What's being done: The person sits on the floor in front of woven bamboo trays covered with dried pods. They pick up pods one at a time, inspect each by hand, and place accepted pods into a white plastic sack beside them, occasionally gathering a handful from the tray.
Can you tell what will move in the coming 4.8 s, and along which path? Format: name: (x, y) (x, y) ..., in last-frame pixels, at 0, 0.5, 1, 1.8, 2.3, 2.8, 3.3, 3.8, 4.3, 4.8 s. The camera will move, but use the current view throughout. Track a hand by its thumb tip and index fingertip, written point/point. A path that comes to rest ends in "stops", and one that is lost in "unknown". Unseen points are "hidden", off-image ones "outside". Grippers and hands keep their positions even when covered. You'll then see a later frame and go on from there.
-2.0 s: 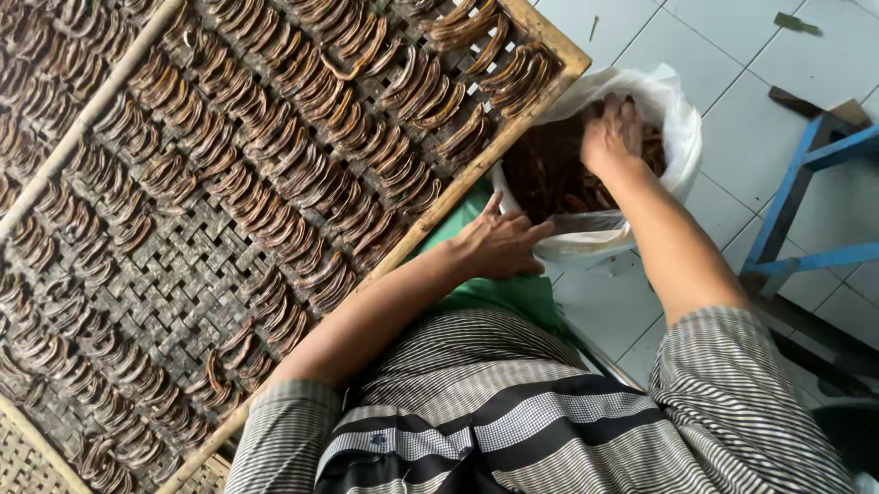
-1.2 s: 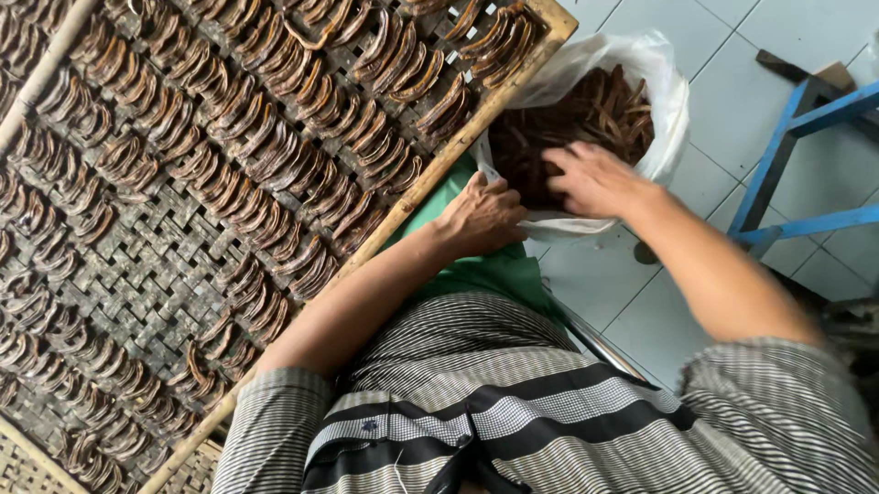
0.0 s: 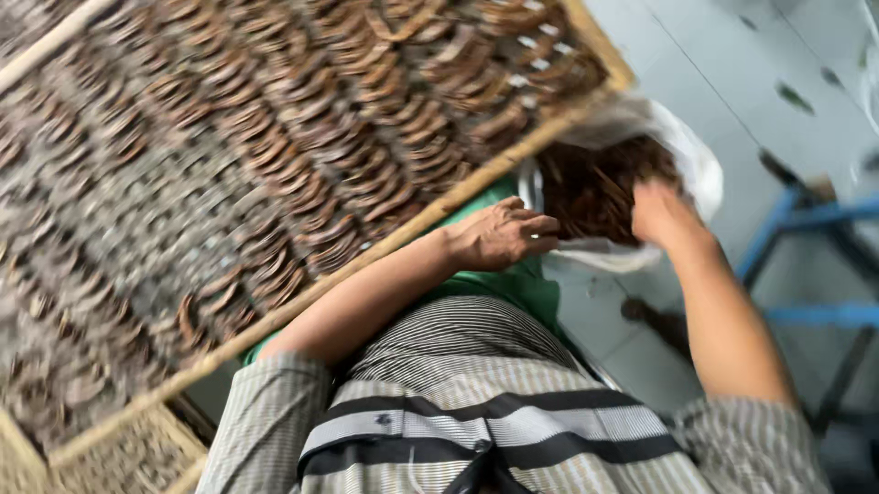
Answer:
handful of dried brown pods: hidden (102, 320) (93, 311) (66, 311) outside (9, 263) (112, 237) (8, 330) (63, 322) (9, 329)
handful of dried brown pods: hidden hidden hidden (127, 239) (139, 162) (159, 168) (99, 118) (187, 202) (163, 167) (200, 220)
left hand: (526, 252)/(554, 243) (417, 243)/(406, 184) (149, 283)/(131, 279) (108, 298)/(100, 291) (50, 283)/(50, 279) (94, 243)/(105, 231) (196, 229)/(196, 207) (70, 305)/(52, 307) (90, 317)/(91, 299) (56, 316)/(45, 312)
right hand: (644, 211)/(642, 197) (343, 110)/(266, 176) (211, 217)/(210, 204) (117, 237)/(120, 234) (123, 137)/(123, 133) (134, 135)/(131, 134) (93, 92)/(78, 93) (183, 220)/(188, 196) (142, 168)/(161, 158) (204, 226)/(194, 215)

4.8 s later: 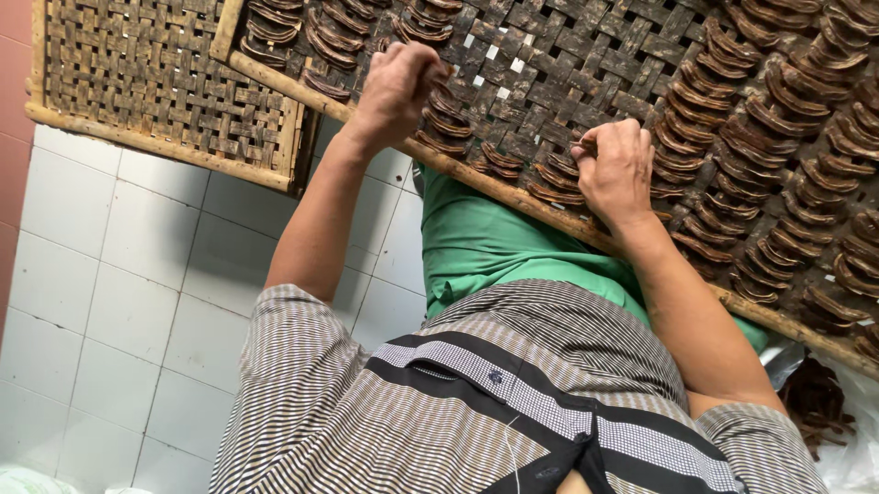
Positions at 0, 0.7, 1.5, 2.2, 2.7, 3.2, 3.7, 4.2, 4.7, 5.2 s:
handful of dried brown pods: (439, 74) (403, 45) (427, 99) (507, 165) (511, 161) (423, 85) (433, 127) (427, 132) (433, 115) (479, 142)
handful of dried brown pods: (585, 145) (592, 135) (572, 166) (550, 181) (634, 173) (655, 182) (646, 156) (702, 161) (654, 149) (680, 176)
left hand: (434, 75)/(436, 66) (427, 53)/(431, 50) (434, 99)/(440, 86) (507, 165)/(505, 155) (494, 160)/(507, 151) (445, 96)/(442, 85) (425, 137)/(430, 121) (410, 142)/(418, 132) (436, 106)/(443, 98) (501, 148)/(492, 146)
right hand: (578, 149)/(591, 139) (584, 144)/(592, 118) (573, 168)/(570, 159) (542, 184)/(550, 173) (608, 182)/(631, 162) (652, 164)/(656, 165) (650, 158)/(647, 146) (696, 150)/(707, 139) (643, 155)/(654, 149) (671, 176)/(678, 163)

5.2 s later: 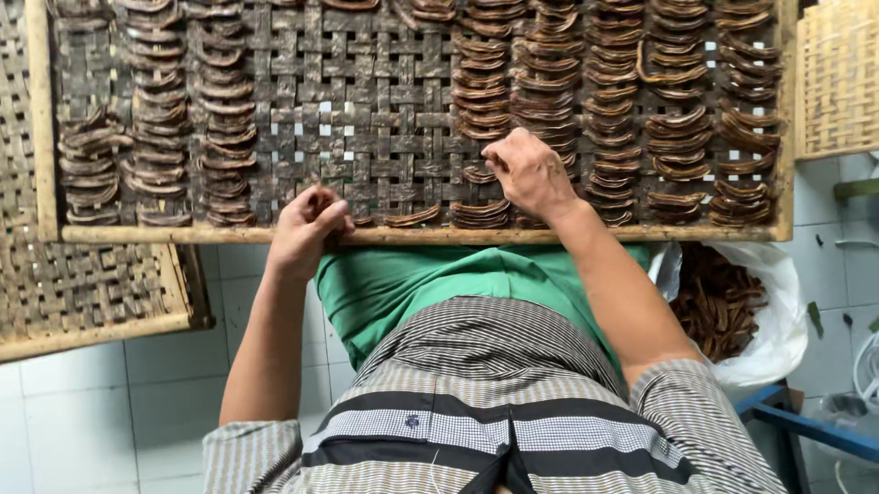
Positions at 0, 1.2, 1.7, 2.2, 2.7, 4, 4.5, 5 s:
handful of dried brown pods: (321, 209) (384, 185) (363, 207) (324, 204) (300, 201) (686, 305) hidden hidden
handful of dried brown pods: (497, 162) (504, 164) (463, 215) (507, 174) (481, 117) (703, 309) hidden hidden
left hand: (343, 205)/(337, 206) (397, 177)/(390, 171) (370, 227)/(361, 201) (335, 199)/(332, 187) (296, 181)/(301, 173) (674, 349)/(684, 300) (677, 370)/(666, 337) (670, 351)/(652, 316)
right hand: (491, 164)/(489, 153) (486, 170)/(488, 154) (451, 227)/(454, 210) (500, 141)/(506, 138) (476, 118)/(483, 109) (690, 309)/(719, 286) (710, 333)/(715, 312) (698, 372)/(713, 349)

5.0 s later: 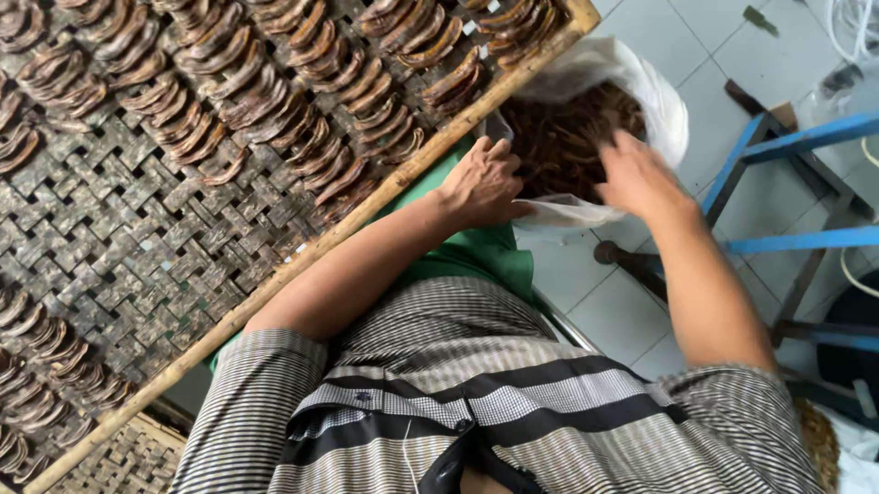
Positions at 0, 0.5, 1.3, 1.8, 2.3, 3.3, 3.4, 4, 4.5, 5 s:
handful of dried brown pods: hidden hidden hidden outside outside outside outside (288, 81) (365, 64) outside
left hand: (532, 217)/(506, 193) (493, 163)/(481, 149) outside (358, 14)/outside (387, 22)/outside outside outside (309, 62)/(323, 39) (362, 61)/(365, 38) outside
right hand: (606, 192)/(607, 161) (574, 128)/(570, 117) outside outside outside outside outside outside outside outside

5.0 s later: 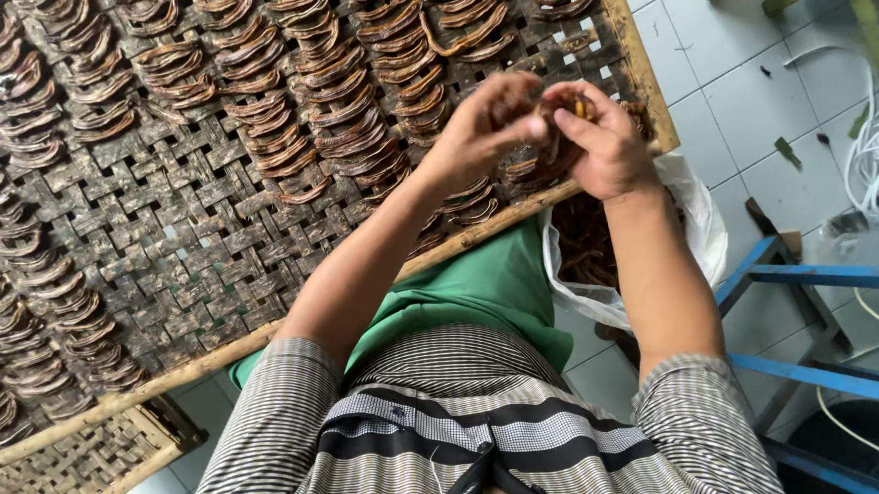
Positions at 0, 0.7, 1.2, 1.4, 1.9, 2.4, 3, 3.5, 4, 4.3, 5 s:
handful of dried brown pods: (563, 126) (590, 141) (728, 108) (697, 140) (687, 133) (624, 142) (664, 217) (656, 201) hidden hidden hidden
handful of dried brown pods: (514, 110) (549, 161) (575, 139) (632, 112) (656, 111) (509, 116) (546, 130) (601, 200) hidden hidden hidden
left hand: (538, 127)/(539, 81) (540, 165)/(540, 161) (572, 139)/(579, 129) (617, 115)/(621, 109) (650, 116)/(643, 100) (513, 84)/(527, 77) (562, 144)/(569, 142) (608, 229)/(598, 211) (562, 247)/(567, 236) (451, 184)/(459, 158) (468, 203)/(463, 196)
right hand: (561, 116)/(549, 96) (604, 128)/(595, 124) (750, 83)/(751, 76) (736, 97)/(728, 96) (674, 123)/(686, 113) (607, 143)/(617, 115) (641, 226)/(647, 200) (650, 205)/(673, 181) (637, 198)/(637, 183) (532, 183)/(528, 172) (536, 169)/(530, 166)

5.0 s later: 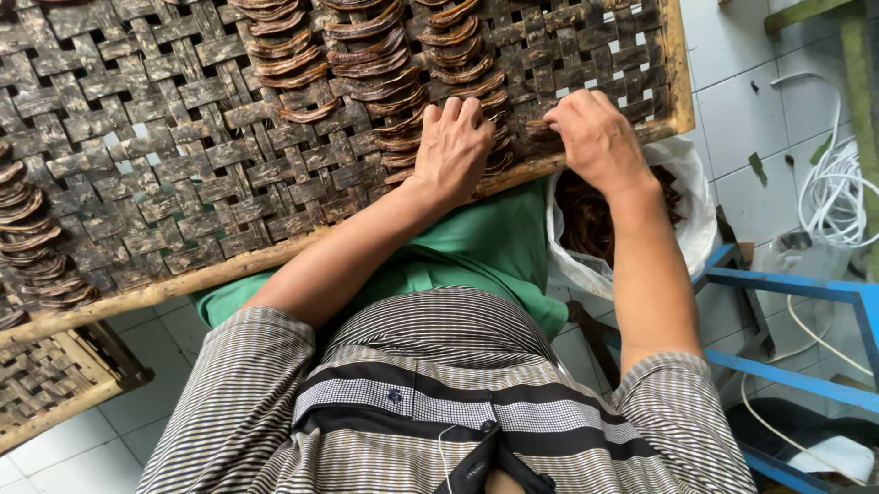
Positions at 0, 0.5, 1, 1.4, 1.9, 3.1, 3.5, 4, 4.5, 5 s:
small bunch of dried brown pods: (544, 129) (566, 102) (488, 92) (350, 141) (415, 129) (460, 161) (473, 119) (472, 134) (480, 160) (486, 173)
small bunch of dried brown pods: hidden hidden hidden hidden hidden (295, 196) (425, 163) (413, 154) (386, 138) (407, 109)
left hand: (485, 146)/(480, 138) (523, 123)/(520, 101) (353, 104)/(355, 80) (299, 136)/(312, 121) (134, 189)/(57, 152) (316, 191)/(310, 183) (424, 198)/(423, 171) (410, 169)/(412, 153) (382, 129)/(394, 109) (408, 130)/(407, 117)
right hand: (560, 120)/(554, 116) (585, 94)/(581, 77) (495, 89)/(488, 63) (342, 167)/(332, 135) (402, 137)/(391, 114) (447, 184)/(463, 160) (483, 129)/(472, 111) (467, 155)/(467, 135) (484, 172)/(472, 156) (490, 180)/(478, 168)

